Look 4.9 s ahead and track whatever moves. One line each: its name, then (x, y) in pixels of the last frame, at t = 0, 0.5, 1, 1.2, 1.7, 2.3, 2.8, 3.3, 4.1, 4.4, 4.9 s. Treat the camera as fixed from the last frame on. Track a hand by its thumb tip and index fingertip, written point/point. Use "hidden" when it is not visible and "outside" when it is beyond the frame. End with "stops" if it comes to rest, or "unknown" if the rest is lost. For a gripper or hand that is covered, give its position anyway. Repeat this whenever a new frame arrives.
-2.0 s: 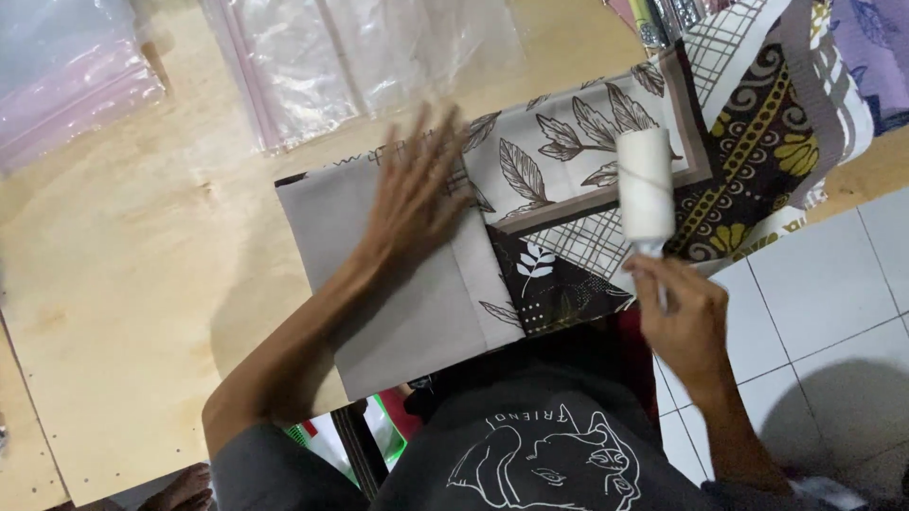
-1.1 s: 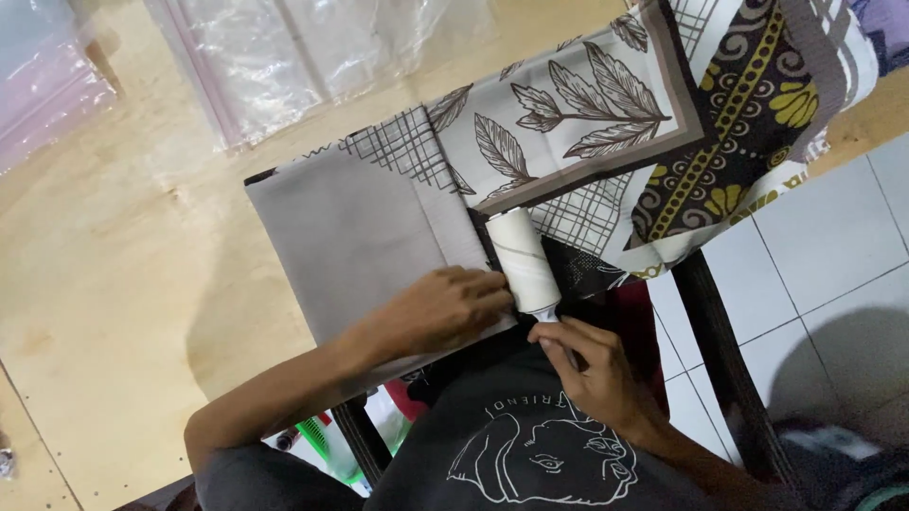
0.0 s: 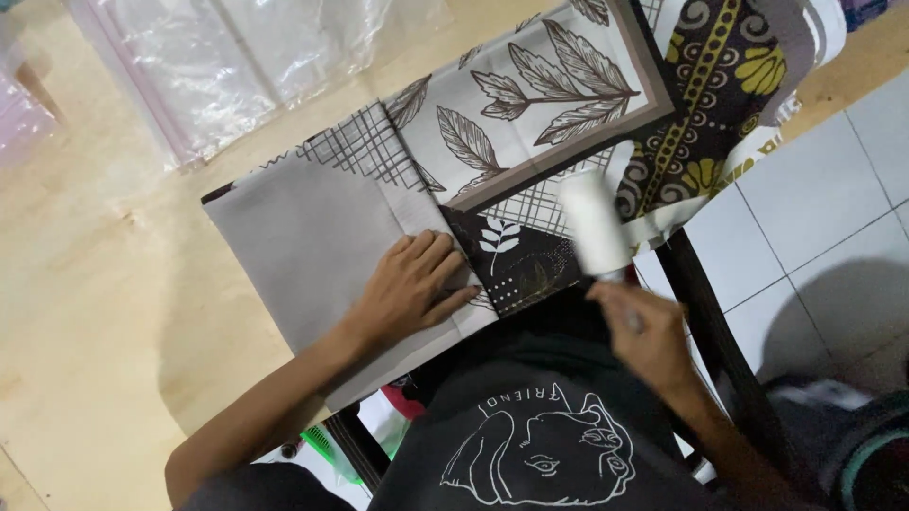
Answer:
white lint roller: (596, 230) (531, 271) (757, 205) (623, 174) (485, 111) (427, 129) (553, 41) (567, 63) (563, 52) (479, 95) (563, 49)
left hand: (477, 294)/(458, 264) (477, 294)/(460, 263) (467, 287)/(451, 271) (421, 221)/(395, 186) (398, 202)/(372, 159) (397, 199)/(365, 136) stops
right hand: (601, 301)/(592, 294) (553, 341)/(539, 330) (739, 281)/(715, 286) (613, 262)/(593, 258) (524, 192)/(505, 185) (473, 199)/(451, 195) (564, 143)/(549, 138) (586, 145)/(570, 138) (574, 132)/(559, 130) (509, 182)/(493, 183) (574, 133)/(562, 127)

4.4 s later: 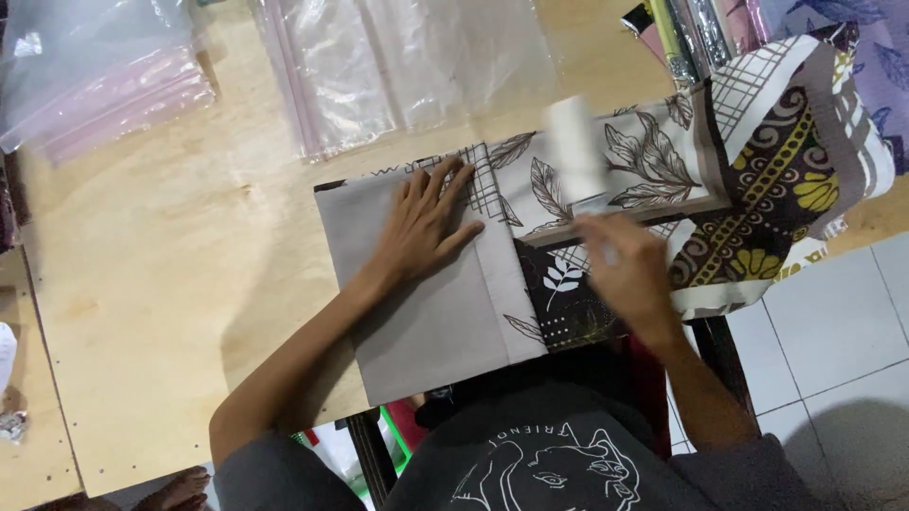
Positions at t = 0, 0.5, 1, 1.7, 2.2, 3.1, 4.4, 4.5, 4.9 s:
white lint roller: (577, 155) (650, 135) (543, 173) (524, 215) (677, 154) (599, 202) outside outside outside
left hand: (485, 225)/(472, 166) (485, 224)/(472, 165) (484, 224)/(472, 166) (486, 225)/(474, 166) (487, 225)/(474, 165) (487, 224)/(475, 166) (799, 78)/(849, 57) (801, 74)/(853, 49) (824, 42)/(828, 39)
right hand: (585, 232)/(570, 230) (645, 205)/(635, 198) (557, 241)/(543, 234) (540, 278)/(531, 273) (665, 221)/(655, 216) (598, 272)/(588, 276) (801, 214)/(845, 200) (803, 212)/(848, 197) (819, 217)/(828, 218)

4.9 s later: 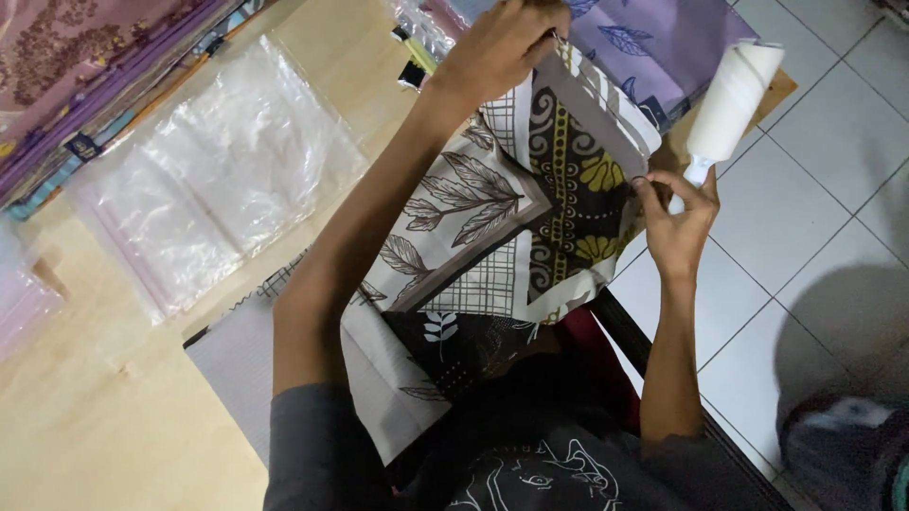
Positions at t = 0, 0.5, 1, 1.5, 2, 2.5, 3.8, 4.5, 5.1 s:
white lint roller: (731, 106) (779, 70) (851, 80) (848, 70) (826, 81) (851, 150) (281, 238) (298, 248) (286, 237)
left hand: (554, 41)/(553, 39) (548, 38)/(549, 31) (583, 20)/(586, 22) (585, 3)/outside (558, 11)/outside (628, 183)/(642, 127) (462, 425)/(455, 366) (459, 420)/(456, 368) (460, 433)/(449, 374)
right hand: (639, 177)/(646, 175) (676, 152)/(674, 153) (703, 166)/(710, 166) (696, 157)/(704, 159) (688, 158)/(692, 158) (765, 214)/(742, 206) (330, 230)/(316, 208) (349, 231)/(331, 214) (328, 221)/(308, 205)

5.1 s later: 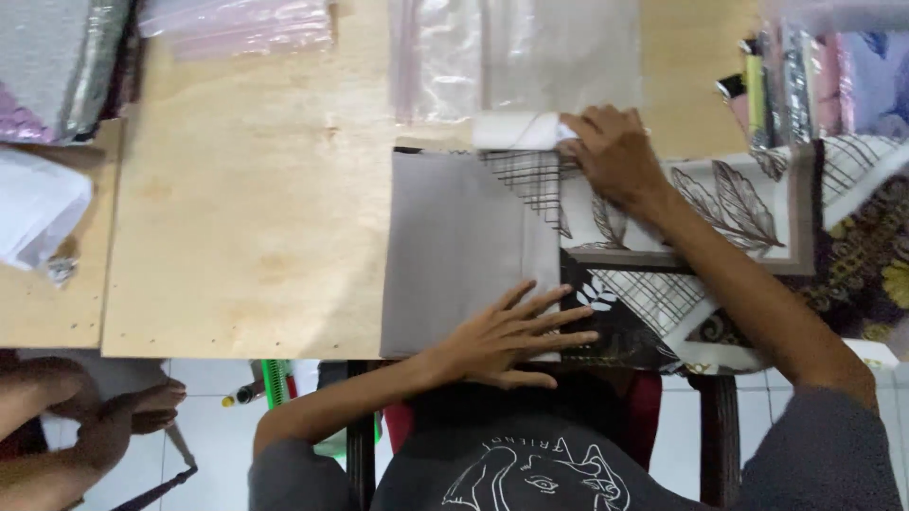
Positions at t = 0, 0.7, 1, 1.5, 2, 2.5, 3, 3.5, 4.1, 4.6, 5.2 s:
white lint roller: (520, 131) (414, 245) (396, 156) (402, 261) (479, 296) (512, 169) (547, 219) (540, 135) (355, 184) (345, 183) (355, 149)
left hand: (560, 390)/(595, 338) (475, 345)/(500, 307) (474, 352)/(499, 308) (425, 156)/(439, 158) (425, 154)/(420, 150) (457, 192)/(450, 147) (544, 380)/(580, 334) (548, 383)/(585, 339) (408, 273)/(384, 279) (397, 276)/(385, 268) (431, 295)/(399, 259)
right hand: (564, 144)/(560, 119) (472, 248)/(453, 224) (443, 167)/(440, 154) (456, 269)/(449, 248) (534, 353)/(546, 320) (520, 232)/(510, 233) (606, 259)/(606, 225) (588, 157)/(586, 132) (409, 172)/(394, 162) (392, 164)/(391, 162) (415, 158)/(411, 135)

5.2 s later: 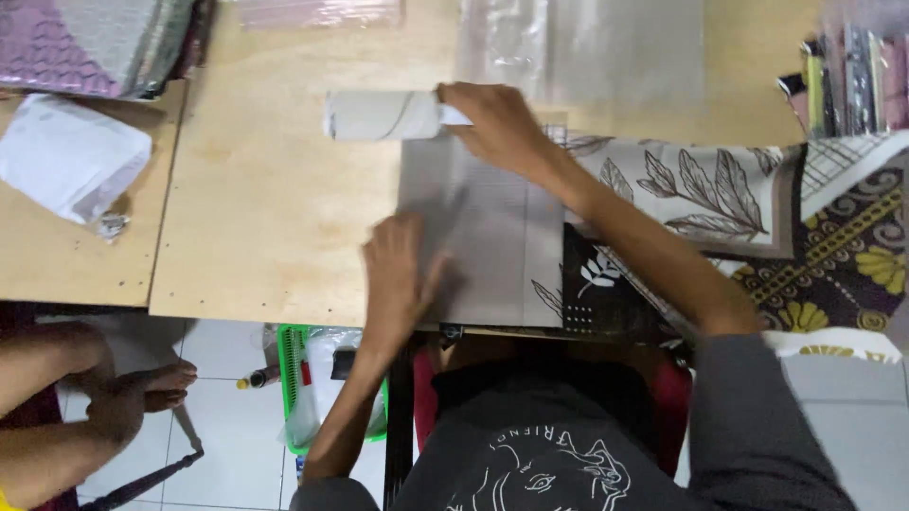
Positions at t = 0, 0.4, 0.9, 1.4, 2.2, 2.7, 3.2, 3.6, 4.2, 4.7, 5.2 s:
white lint roller: (386, 115) (552, 211) (563, 126) (570, 143) (557, 154) (631, 114) (594, 291) (794, 323) (722, 311) (580, 153) (756, 153)
left hand: (446, 254)/(418, 219) (561, 350)/(590, 306) (537, 322)/(575, 303) (550, 317)/(582, 308) (566, 356)/(600, 315) (564, 272)/(577, 212) (563, 230)/(573, 178) (563, 227)/(573, 175) (560, 229)/(571, 177) (556, 199)/(559, 140) (556, 200)/(562, 138)
right hand: (439, 127)/(437, 106) (604, 220)/(601, 206) (615, 159)/(612, 141) (622, 175)/(621, 154) (604, 174)/(606, 159) (648, 183)/(648, 177) (595, 369)/(578, 367) (757, 396)/(732, 395) (703, 392)/(677, 387) (571, 218)/(564, 209) (734, 216)/(724, 212)

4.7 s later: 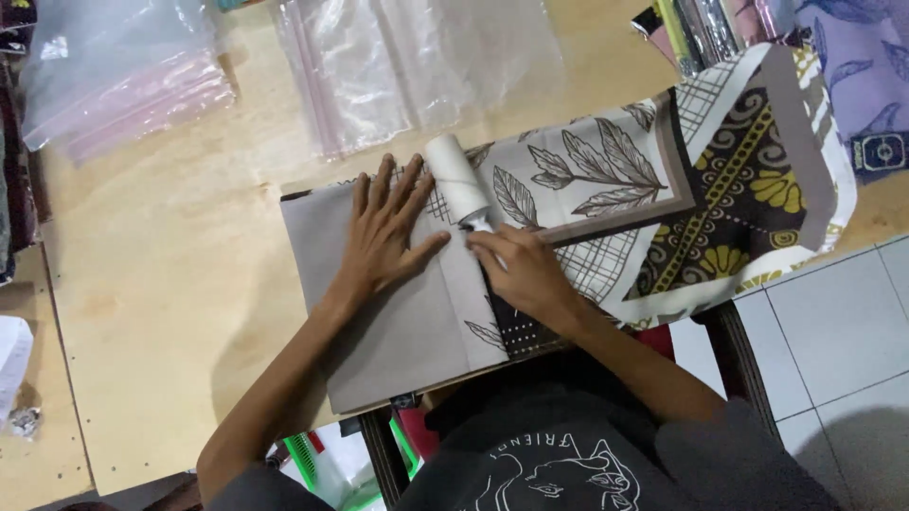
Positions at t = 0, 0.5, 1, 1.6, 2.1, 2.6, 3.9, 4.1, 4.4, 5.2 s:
white lint roller: (457, 183) (626, 117) (564, 140) (528, 202) (731, 112) (581, 175) (542, 302) (594, 282) (775, 249) (684, 286)
left hand: (452, 237)/(434, 175) (454, 236)/(436, 171) (453, 234)/(436, 171) (455, 235)/(436, 171) (453, 235)/(436, 169) (454, 234)/(435, 170) (505, 322)/(502, 250) stops
right hand: (474, 250)/(464, 242) (628, 184)/(619, 183) (578, 206)/(561, 200) (554, 263)/(540, 261) (717, 186)/(705, 183) (598, 238)/(580, 235) (566, 376)/(555, 358) (610, 349)/(601, 337) (766, 319)/(749, 310) (676, 361)/(661, 347)

